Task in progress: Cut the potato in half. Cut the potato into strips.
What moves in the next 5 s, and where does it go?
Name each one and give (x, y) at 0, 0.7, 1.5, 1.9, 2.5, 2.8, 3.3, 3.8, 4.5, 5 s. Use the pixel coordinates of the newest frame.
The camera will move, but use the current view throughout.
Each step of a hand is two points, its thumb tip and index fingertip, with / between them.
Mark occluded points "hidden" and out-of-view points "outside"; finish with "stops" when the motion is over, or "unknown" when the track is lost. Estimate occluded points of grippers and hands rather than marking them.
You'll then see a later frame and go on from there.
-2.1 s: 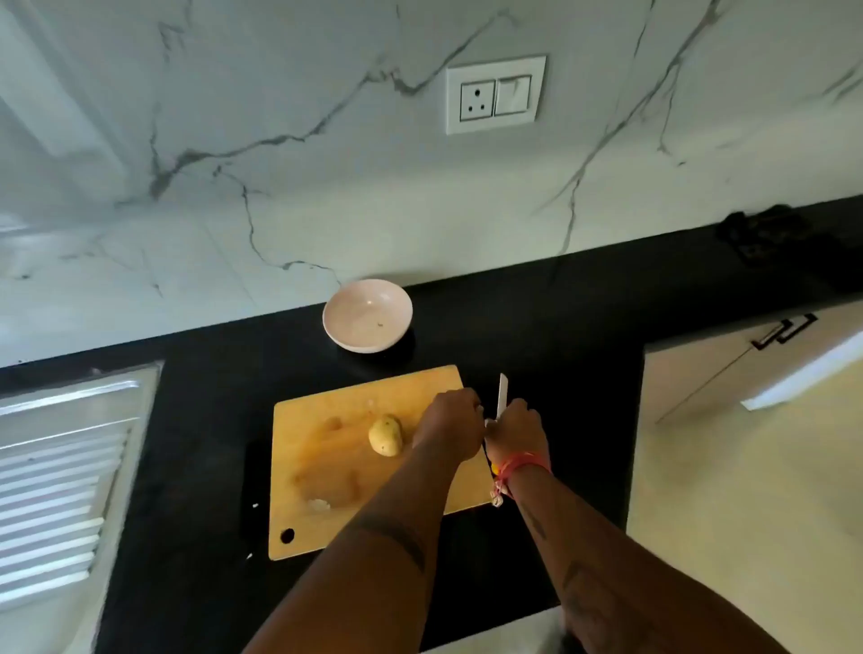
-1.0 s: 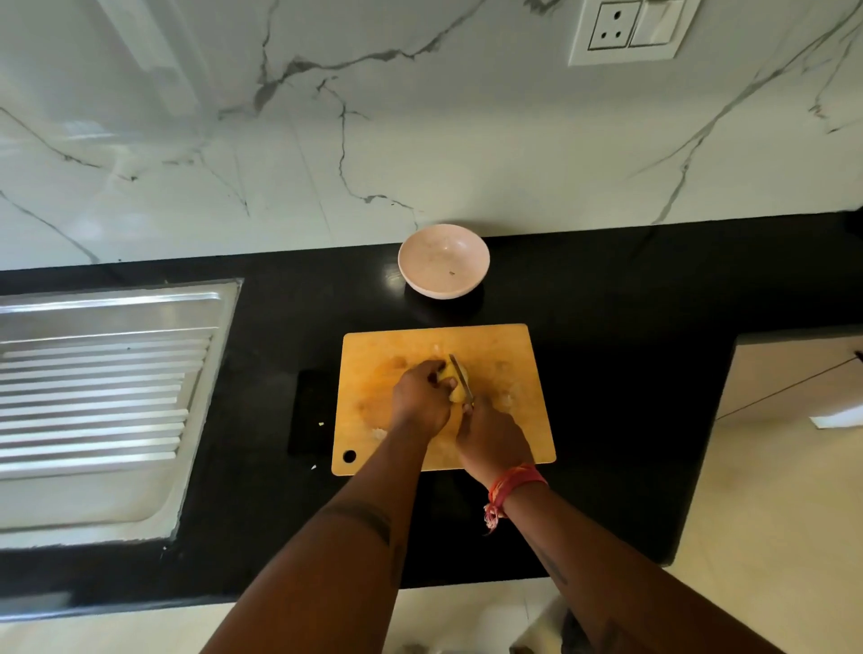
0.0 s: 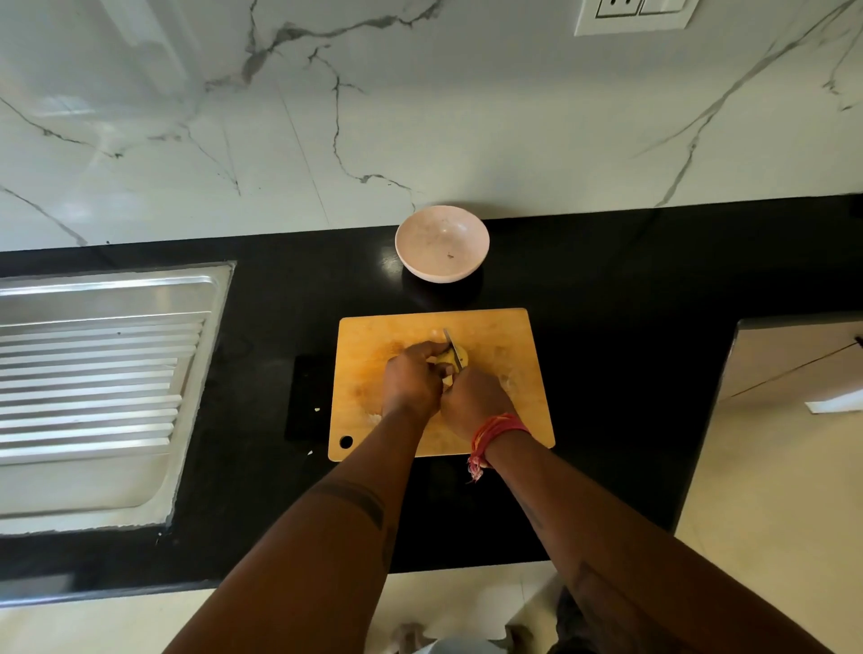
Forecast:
small knife with yellow handle: (454, 356) (461, 379) (469, 397) (475, 412) (450, 374) (452, 385) (462, 401) (455, 395) (460, 435) (457, 409)
potato: (450, 360) (456, 371) (458, 367) (440, 367) (432, 360) (440, 372) (448, 383) stops
left hand: (433, 370)/(443, 348) (449, 369)/(445, 351) (453, 362)/(443, 348) (440, 363)/(430, 346) (431, 360)/(426, 336) (432, 371)/(439, 343) (437, 381)/(449, 358) stops
right hand: (451, 387)/(451, 395) (459, 409)/(456, 426) (466, 434)/(466, 447) (482, 435)/(482, 448) (447, 391)/(448, 398) (452, 402)/(452, 401) (467, 418)/(469, 408) (452, 414)/(456, 387) (466, 456)/(466, 460) (456, 430)/(459, 396)

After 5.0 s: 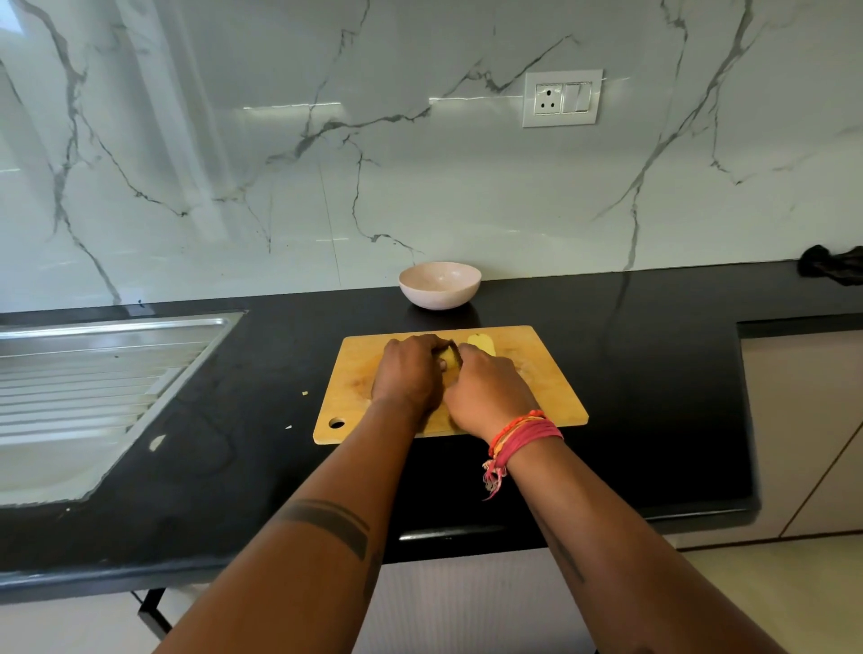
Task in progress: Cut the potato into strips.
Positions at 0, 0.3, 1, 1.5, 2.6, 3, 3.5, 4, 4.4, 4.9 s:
small knife with yellow handle: (457, 356) (446, 347) (457, 372) (443, 346) (446, 349) (439, 345) (447, 370) (443, 352) (431, 344) (447, 376)
left hand: (436, 358)/(444, 338) (430, 360)/(445, 340) (435, 355)/(439, 333) (426, 356)/(439, 337) (428, 357)/(436, 340) (423, 357)/(437, 342) (428, 355)/(433, 337) stops
right hand: (458, 374)/(459, 349) (445, 363)/(450, 345) (466, 402)/(461, 394) (444, 369)/(446, 355) (450, 372)/(448, 351) (442, 365)/(442, 349) (456, 397)/(450, 397) (450, 377)/(447, 356) (436, 365)/(437, 352) (464, 407)/(457, 405)

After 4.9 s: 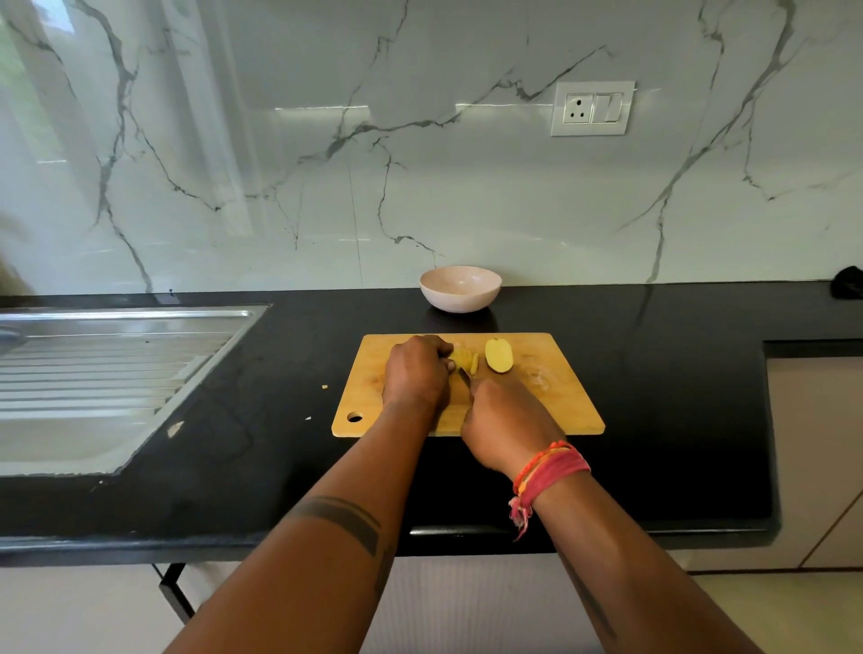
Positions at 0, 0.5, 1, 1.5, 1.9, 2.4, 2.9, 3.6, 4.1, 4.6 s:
small knife with yellow handle: (465, 378) (457, 355) (452, 360) (462, 376) (448, 356) (461, 380) (451, 363) (460, 385) (465, 388) (456, 380)
potato: (461, 360) (453, 363) (451, 359) (458, 360) (448, 362) (458, 358) (448, 360) (457, 362) (457, 364) (437, 374)
left hand: (445, 358)/(446, 342) (438, 359)/(445, 346) (436, 357)/(444, 346) (440, 359)/(441, 348) (433, 356)/(441, 353) (435, 358)/(440, 351) (433, 360)/(439, 355) (436, 358)/(438, 351) (439, 377)/(445, 352) (432, 374)/(435, 363)
right hand: (481, 409)/(473, 406) (463, 376)/(460, 357) (458, 380)/(458, 373) (477, 398)/(466, 385) (454, 377)/(450, 366) (478, 406)/(467, 398) (462, 383)/(451, 361) (477, 407)/(463, 398) (477, 401)/(463, 384) (464, 393)/(456, 375)

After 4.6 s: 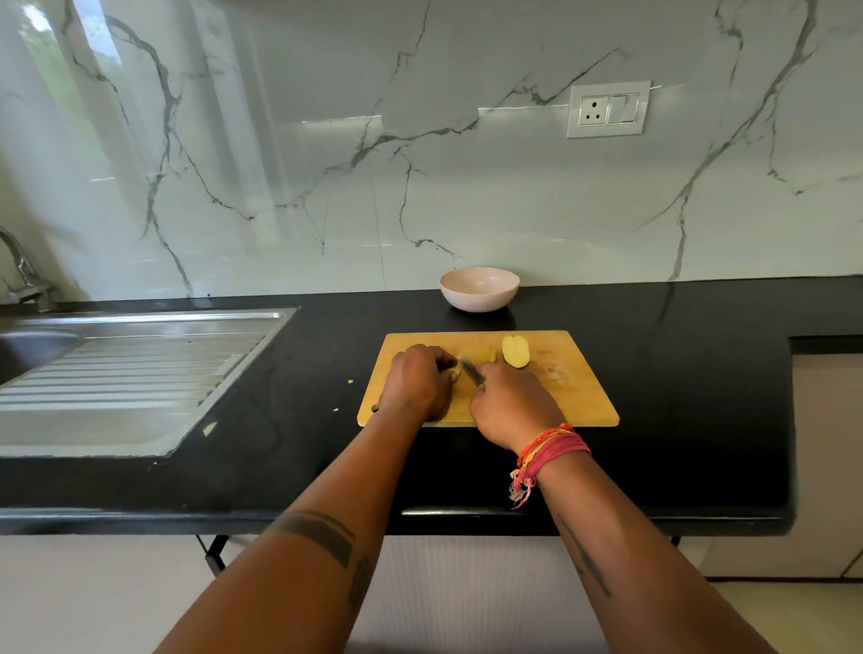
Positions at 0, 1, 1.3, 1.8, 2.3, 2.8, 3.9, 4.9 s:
small knife with yellow handle: (473, 373) (463, 381) (465, 385) (455, 375) (457, 380) (483, 383) (487, 384) (468, 376)
right hand: (481, 386)/(473, 369) (476, 417)/(468, 395) (475, 420)/(467, 382) (459, 396)/(452, 375) (471, 415)/(463, 397) (494, 399)/(482, 370) (493, 393)/(484, 369) (472, 387)/(466, 363)

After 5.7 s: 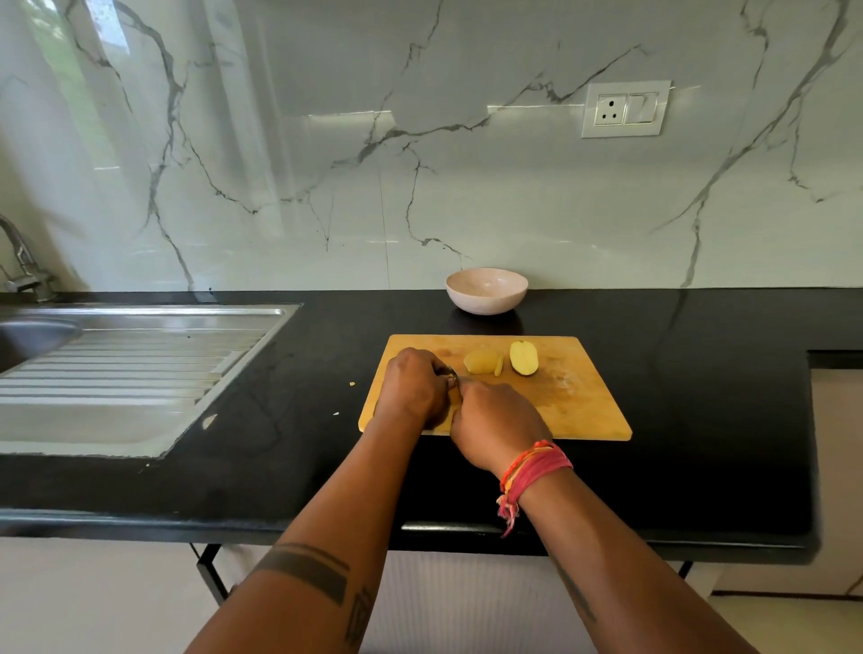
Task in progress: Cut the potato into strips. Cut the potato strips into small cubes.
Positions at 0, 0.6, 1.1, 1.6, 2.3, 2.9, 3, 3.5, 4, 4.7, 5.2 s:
small knife with yellow handle: (456, 380) (456, 378) (458, 379) (453, 377) (462, 397) (425, 376) (431, 369) (451, 373) (476, 366) (500, 356) (497, 360)
potato: (449, 380) (445, 381) (447, 379) (446, 380) (457, 385) (422, 380) (424, 383) (434, 382) (434, 382) (478, 358) (476, 360)
left hand: (445, 377)/(444, 374) (446, 381)/(438, 364) (439, 379)/(440, 369) (435, 375)/(440, 371) (441, 373)/(439, 369) (413, 368)/(424, 360) (409, 368)/(420, 357) (431, 350)/(435, 344) (423, 352)/(434, 336) (479, 367)/(470, 343) (483, 366)/(471, 346)
right hand: (466, 407)/(455, 396) (464, 401)/(456, 372) (462, 397)/(457, 362) (459, 400)/(449, 378) (474, 420)/(461, 387) (428, 402)/(423, 384) (436, 399)/(433, 364) (468, 390)/(451, 361) (484, 376)/(475, 349) (507, 367)/(505, 338) (504, 372)/(501, 342)

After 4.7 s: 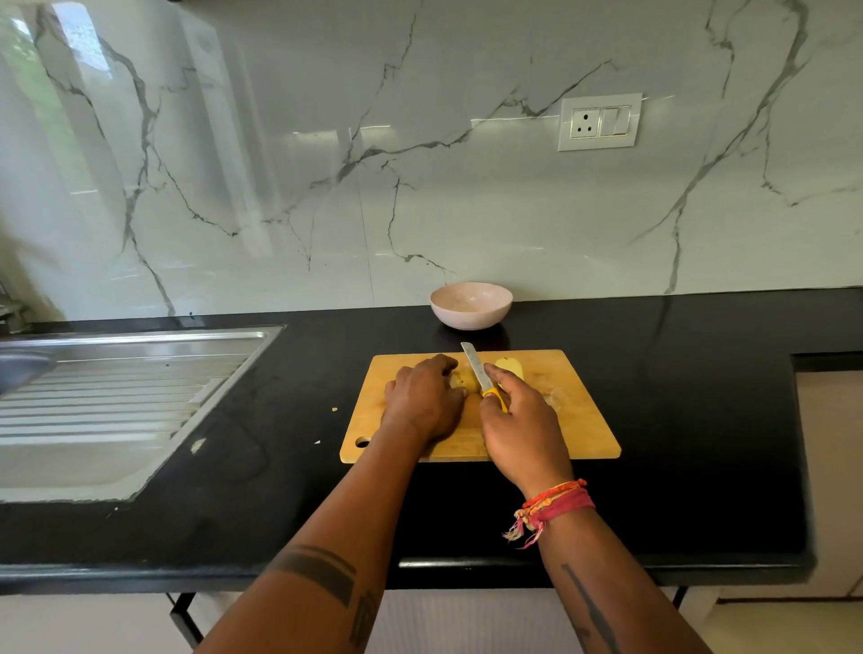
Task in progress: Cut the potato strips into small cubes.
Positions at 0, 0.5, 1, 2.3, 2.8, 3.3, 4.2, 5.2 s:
small knife with yellow handle: (483, 376) (479, 380) (478, 382) (459, 411) (456, 414) (468, 429) (463, 432) (487, 420)
potato: (460, 379) (458, 381) (457, 380) (453, 422) (451, 430) (456, 420) (457, 416) (459, 411)
left hand: (463, 386)/(454, 361) (467, 385)/(454, 365) (449, 382)/(451, 366) (451, 410)/(455, 396) (447, 408)/(454, 410) (448, 411)/(449, 407) (445, 409)/(448, 408) (461, 414)/(458, 385)
right hand: (490, 388)/(487, 357) (488, 392)/(483, 361) (486, 396)/(482, 363) (459, 442)/(465, 396) (459, 442)/(453, 414) (474, 463)/(471, 412) (461, 459)/(456, 426) (487, 440)/(482, 401)

